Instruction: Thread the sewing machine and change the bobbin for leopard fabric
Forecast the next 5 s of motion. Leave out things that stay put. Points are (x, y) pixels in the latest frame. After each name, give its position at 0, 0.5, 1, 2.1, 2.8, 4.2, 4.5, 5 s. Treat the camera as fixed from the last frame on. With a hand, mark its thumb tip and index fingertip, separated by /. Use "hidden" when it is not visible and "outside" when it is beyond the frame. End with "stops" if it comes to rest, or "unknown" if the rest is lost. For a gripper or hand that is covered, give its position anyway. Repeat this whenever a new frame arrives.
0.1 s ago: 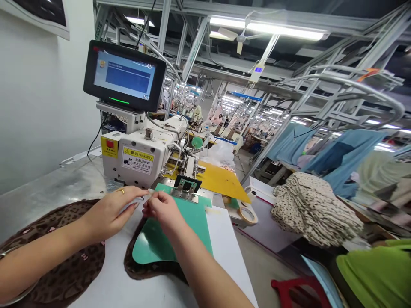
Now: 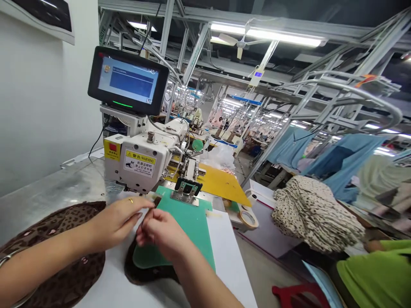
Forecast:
thin sewing thread: (149, 210) (154, 246) (149, 239) (147, 199) stops
left hand: (137, 215)/(151, 212) (143, 243)/(138, 257) (142, 235)/(140, 246) (141, 205)/(139, 210) (141, 205)/(137, 210) (141, 205)/(140, 211) (140, 204)/(136, 210) (141, 205)/(136, 209)
right hand: (147, 228)/(145, 226) (160, 256)/(159, 256) (157, 249)/(154, 249) (154, 199)/(150, 199) stops

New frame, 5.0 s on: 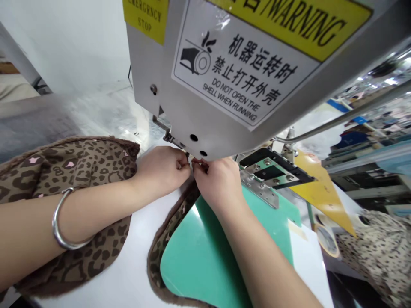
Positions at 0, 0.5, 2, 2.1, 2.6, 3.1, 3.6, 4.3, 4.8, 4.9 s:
right hand: (201, 165)/(191, 164) (201, 165)/(192, 164) (202, 167)/(194, 168) (201, 167)/(194, 168) (199, 167)/(197, 170) (198, 165)/(196, 168) stops

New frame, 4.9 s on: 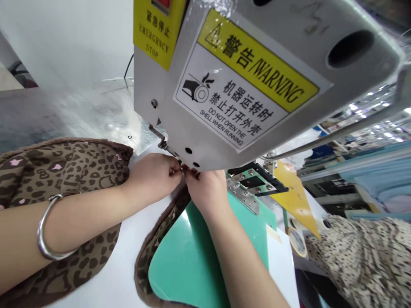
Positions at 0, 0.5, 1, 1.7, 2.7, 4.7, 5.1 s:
leopard-print fabric piece: (145, 257) (145, 257) (145, 257) (145, 257) (145, 257) (145, 257) (190, 303)
right hand: (192, 169)/(187, 172) (191, 171)/(188, 172) (192, 170)/(188, 173) (189, 171)/(188, 173) (202, 170)/(202, 177) unknown

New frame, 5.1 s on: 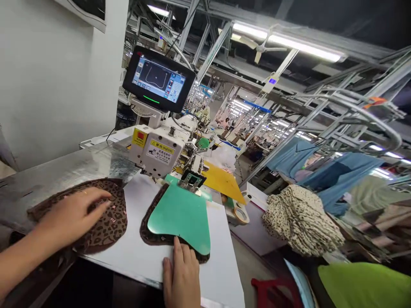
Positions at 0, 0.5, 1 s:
leopard-print fabric piece: (172, 240) (170, 257) (155, 269)
left hand: (107, 201)/(109, 198) (137, 245)/(140, 234) (114, 271)/(106, 284)
right hand: (171, 258)/(173, 238) outside (199, 300)/(194, 291)

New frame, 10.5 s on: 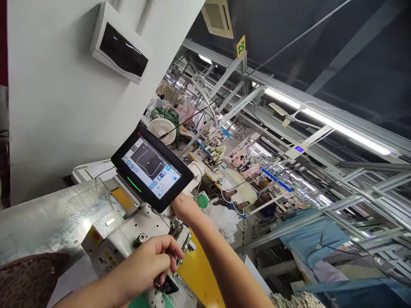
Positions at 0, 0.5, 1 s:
metal bobbin case: hidden (174, 243) (159, 247)
right hand: (171, 200)/(171, 200) (184, 208)/(183, 214) (192, 201)/(192, 196)

